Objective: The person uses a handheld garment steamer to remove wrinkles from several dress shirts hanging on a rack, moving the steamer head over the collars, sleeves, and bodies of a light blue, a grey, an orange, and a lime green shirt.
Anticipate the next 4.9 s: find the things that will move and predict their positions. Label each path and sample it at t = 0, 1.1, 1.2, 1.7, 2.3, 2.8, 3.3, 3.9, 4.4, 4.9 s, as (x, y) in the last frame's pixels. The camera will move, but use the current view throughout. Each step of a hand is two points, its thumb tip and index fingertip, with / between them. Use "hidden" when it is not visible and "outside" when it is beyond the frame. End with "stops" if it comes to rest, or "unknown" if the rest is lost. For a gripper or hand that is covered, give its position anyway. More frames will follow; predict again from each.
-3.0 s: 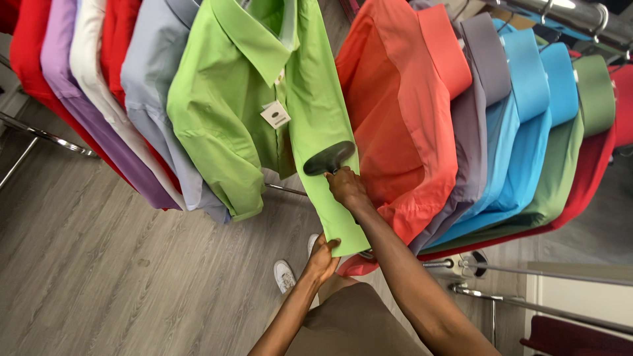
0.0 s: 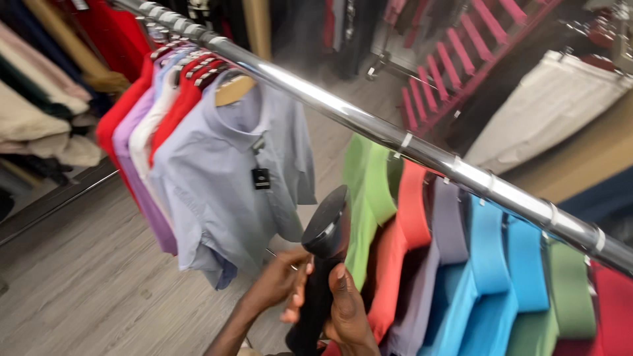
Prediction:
black handheld garment steamer: (322, 252) (230, 171) (233, 168) (222, 160) (188, 200) (166, 245) (137, 296) outside outside outside
light blue-grey dress shirt: (232, 178) (247, 191) (245, 197) (251, 150) (251, 153) (243, 172) (238, 184) (231, 194) (224, 201) (222, 209)
left hand: (302, 252)/(302, 261) (193, 266)/(195, 273) (190, 272)/(183, 285) (180, 347)/(175, 354) outside outside outside outside outside outside
right hand: (338, 267)/(305, 272) (235, 166)/(227, 187) (237, 163)/(229, 183) (229, 161)/(223, 185) (192, 195)/(194, 222) (168, 238)/(169, 264) (139, 291)/(140, 317) outside outside outside

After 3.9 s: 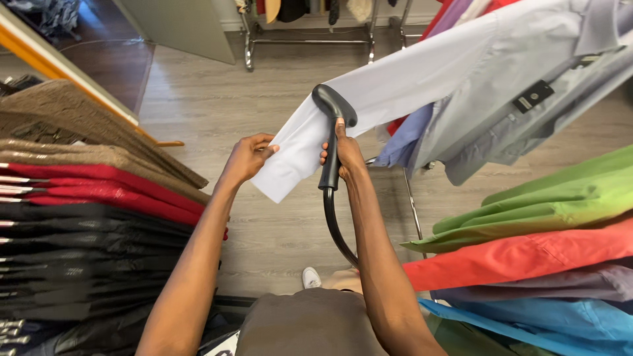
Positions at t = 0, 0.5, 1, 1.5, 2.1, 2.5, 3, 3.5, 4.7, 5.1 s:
black handheld garment steamer: (335, 124) (298, 143) (279, 160) (301, 136) (382, 96) (461, 78) (528, 60) (533, 54) (485, 92) (463, 106)
light blue-grey dress shirt: (509, 89) (475, 98) (460, 104) (480, 92) (526, 69) (526, 80) (501, 87) (558, 68) (548, 56) (539, 61)
left hand: (274, 148)/(278, 138) (259, 153)/(261, 141) (252, 153)/(251, 143) (249, 159)/(252, 147) (247, 171)/(248, 161) (244, 172)/(247, 163) (296, 146)/(294, 140) (483, 67)/(472, 35) (449, 55)/(448, 57) (452, 50)/(446, 53)
right hand: (340, 118)/(327, 140) (303, 139)/(296, 162) (286, 156)/(278, 177) (310, 133)/(298, 153) (389, 95)/(373, 116) (466, 78)/(450, 99) (525, 66)/(508, 86) (533, 63)/(517, 82) (485, 99)/(475, 111) (461, 116)/(454, 127)

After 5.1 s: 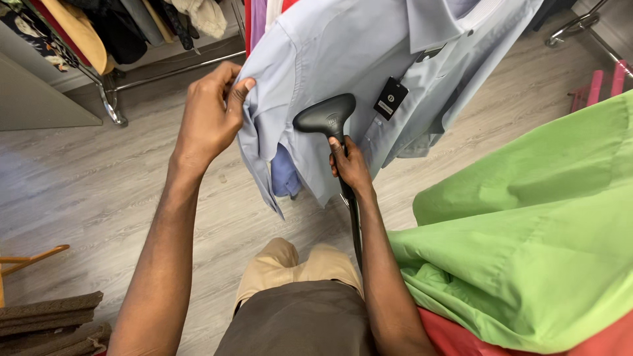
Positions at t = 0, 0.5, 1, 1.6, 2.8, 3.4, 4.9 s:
black handheld garment steamer: (330, 124) (321, 149) (314, 174) (344, 134) (417, 178) (391, 121) (348, 162)
light blue-grey dress shirt: (356, 79) (344, 99) (342, 114) (355, 84) (351, 104) (350, 103) hidden
left hand: (252, 80)/(250, 85) (241, 77)/(229, 93) (237, 90)/(231, 98) (228, 80)/(232, 80) (202, 111)/(212, 123) (226, 118)/(218, 120) unknown
right hand: (332, 138)/(332, 151) (322, 161)/(324, 172) (314, 182)/(318, 192) (343, 147)/(343, 164) (422, 189)/(404, 200) (391, 132)/(386, 146) (347, 169)/(345, 179)

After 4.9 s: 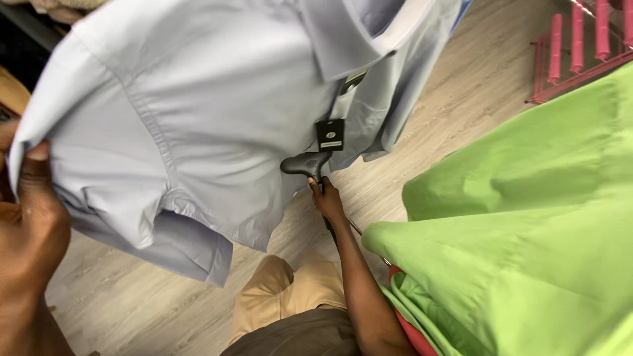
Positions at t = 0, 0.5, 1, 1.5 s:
black handheld garment steamer: (311, 169) (392, 127) (447, 57) (386, 74)
light blue-grey dress shirt: hidden (275, 101) (259, 118) (263, 109)
right hand: (310, 178)/(312, 186) (390, 140)/(382, 154) (449, 74)/(433, 107) (380, 87)/(379, 114)

